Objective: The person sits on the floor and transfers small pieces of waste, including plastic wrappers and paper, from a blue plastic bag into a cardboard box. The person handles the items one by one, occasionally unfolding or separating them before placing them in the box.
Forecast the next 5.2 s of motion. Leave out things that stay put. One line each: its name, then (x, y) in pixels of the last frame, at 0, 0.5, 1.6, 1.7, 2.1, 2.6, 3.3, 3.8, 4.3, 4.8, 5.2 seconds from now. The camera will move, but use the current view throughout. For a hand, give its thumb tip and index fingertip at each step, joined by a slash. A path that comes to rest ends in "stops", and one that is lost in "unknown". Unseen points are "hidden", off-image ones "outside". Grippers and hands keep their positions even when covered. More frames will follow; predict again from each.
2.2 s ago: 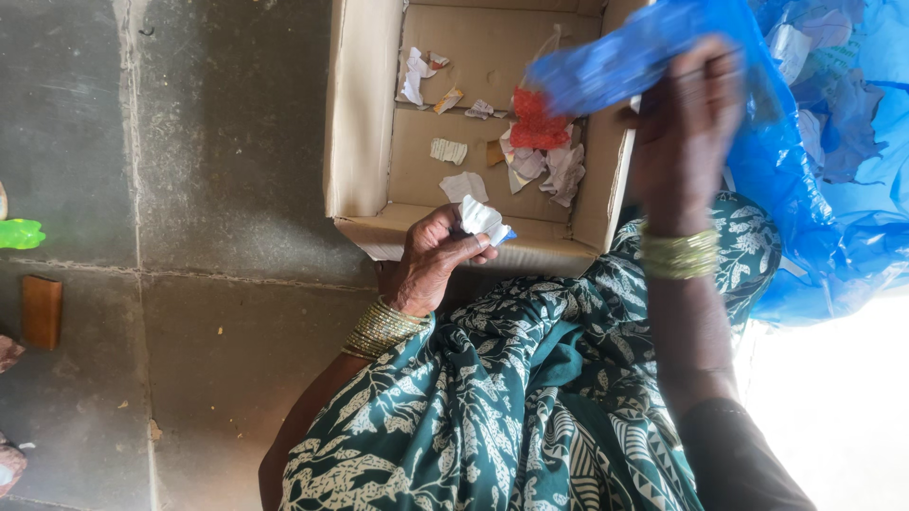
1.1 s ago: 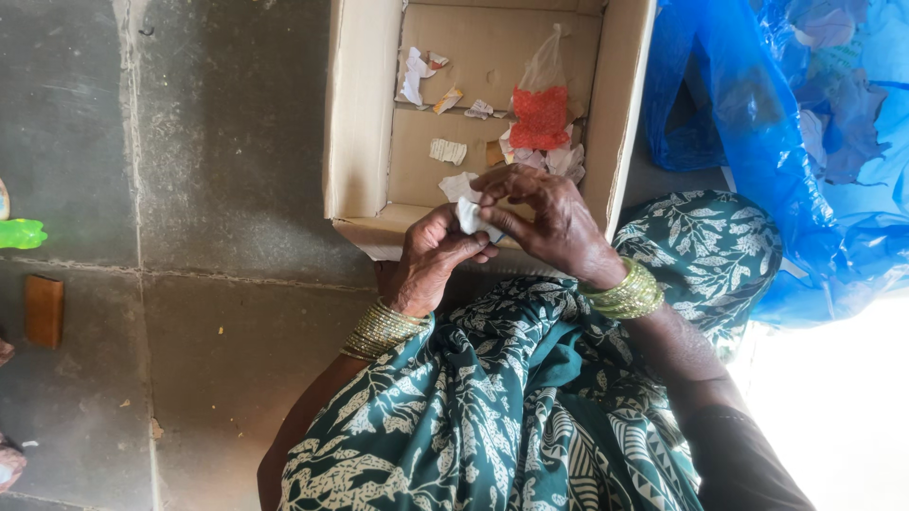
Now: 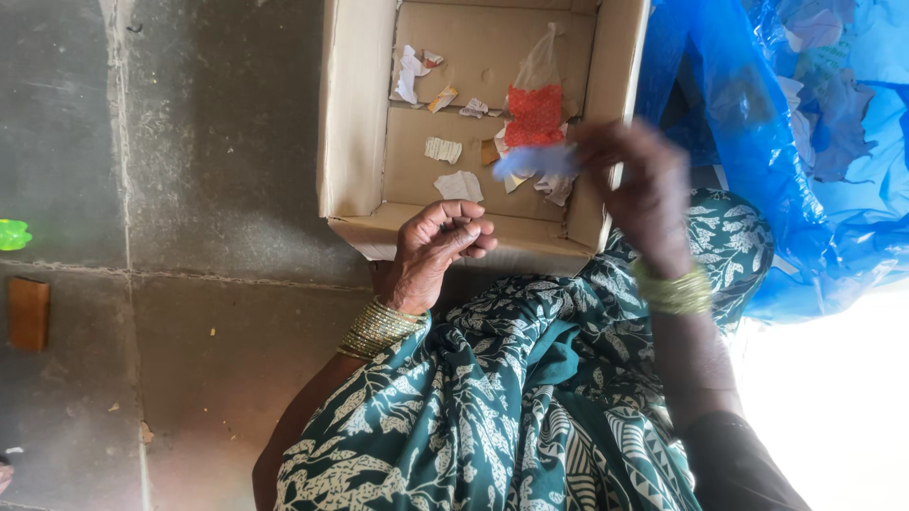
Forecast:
large blue plastic bag: (788, 149) (788, 149) (788, 149) (788, 149) (788, 149) (788, 149) (788, 149) (807, 137) (791, 132) stops
red and white wrapper scrap: (432, 60) (432, 60) (432, 60) (432, 60) (432, 60) (432, 60) (432, 60) (432, 60) (432, 60) (432, 60) (472, 48)
left hand: (472, 228)/(478, 215) (456, 231)/(464, 218) (497, 172)/(498, 164) (495, 173)/(496, 167) (483, 176)/(486, 171) (514, 174)/(515, 168) (494, 138)/(495, 133) (482, 133)/(484, 126) (464, 109)/(455, 89) (431, 99)/(409, 70) (511, 93)/(473, 58)
right hand: (591, 153)/(590, 136) (763, 58)/(782, 45) (632, 126)/(632, 111) (638, 122)/(636, 113) (686, 107)/(695, 99) (624, 125)/(619, 112) (630, 122)/(643, 111) (767, 80)/(771, 81) (784, 82)/(787, 75) (809, 98)/(762, 91) (791, 92)/(746, 88)

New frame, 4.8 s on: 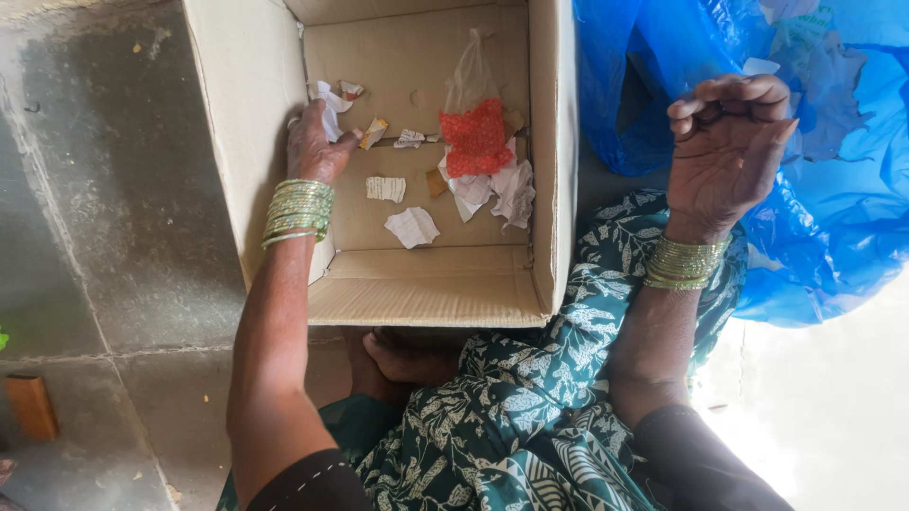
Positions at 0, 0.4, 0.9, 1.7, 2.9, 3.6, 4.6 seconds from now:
red plastic wrapper: (476, 139) (476, 139) (527, 174) (506, 184) (419, 236) (412, 226) (426, 228)
clear plastic bag: (472, 71) (472, 71) (519, 106) (495, 129) (463, 160) (440, 160) (575, 204)
crumpled white paper piece: hidden hidden hidden hidden (486, 220) (831, 49) hidden
crumpled white paper piece: hidden hidden hidden hidden (484, 281) (456, 265) (455, 291)
red and white wrapper scrap: (351, 89) (382, 79) (404, 73) stops
left hand: (357, 135)/(325, 105) (444, 117)/(392, 80) (539, 209)/(535, 137) (503, 181)/(515, 176) (462, 246)/(447, 198) (443, 240)/(427, 195) (443, 265)/(440, 218)
right hand: (798, 124)/(738, 108) (774, 119)/(717, 106) (758, 118)/(709, 96) (761, 127)/(709, 102) (510, 242)/(513, 222) (793, 100)/(852, 65) (668, 134)/(684, 130)

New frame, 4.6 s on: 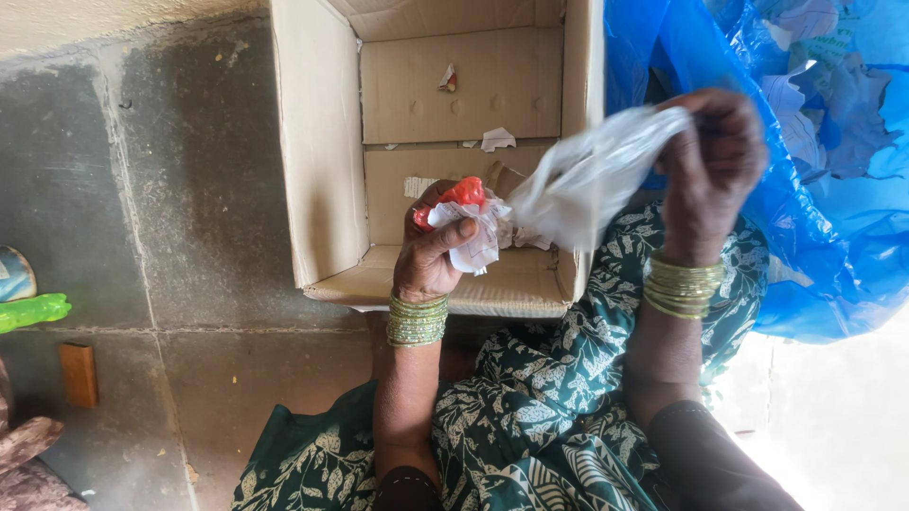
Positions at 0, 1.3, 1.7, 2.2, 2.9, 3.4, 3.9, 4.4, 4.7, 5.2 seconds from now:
clear plastic bag: (589, 177) (809, 69) stops
crumpled white paper piece: (474, 241) (485, 228) (500, 216) (850, 107) (806, 129) stops
white paper scrap: (446, 214) (449, 206) (457, 202) (465, 196) (475, 206) (538, 174) (617, 154) hidden hidden hidden
yellow and white paper scrap: hidden hidden hidden (488, 181) (490, 187) (491, 190) (484, 184) (488, 180) (498, 189) (557, 151)
left hand: (467, 227)/(468, 190) (469, 214)/(467, 178) (466, 207)/(462, 176) (465, 201)/(460, 172) (479, 206)/(473, 175) (475, 207)/(468, 180) (468, 200)/(462, 174) (463, 192)/(465, 168) (469, 197)/(474, 175) (475, 200)/(481, 179)
right hand: (676, 115)/(690, 111) (501, 242)/(519, 210) (516, 206)/(528, 212) (837, 106)/outside (491, 213)/(508, 205) (563, 173)/(570, 171) (651, 143)/(663, 141) (848, 127)/outside (608, 161)/(621, 131) (598, 154)/(608, 147)

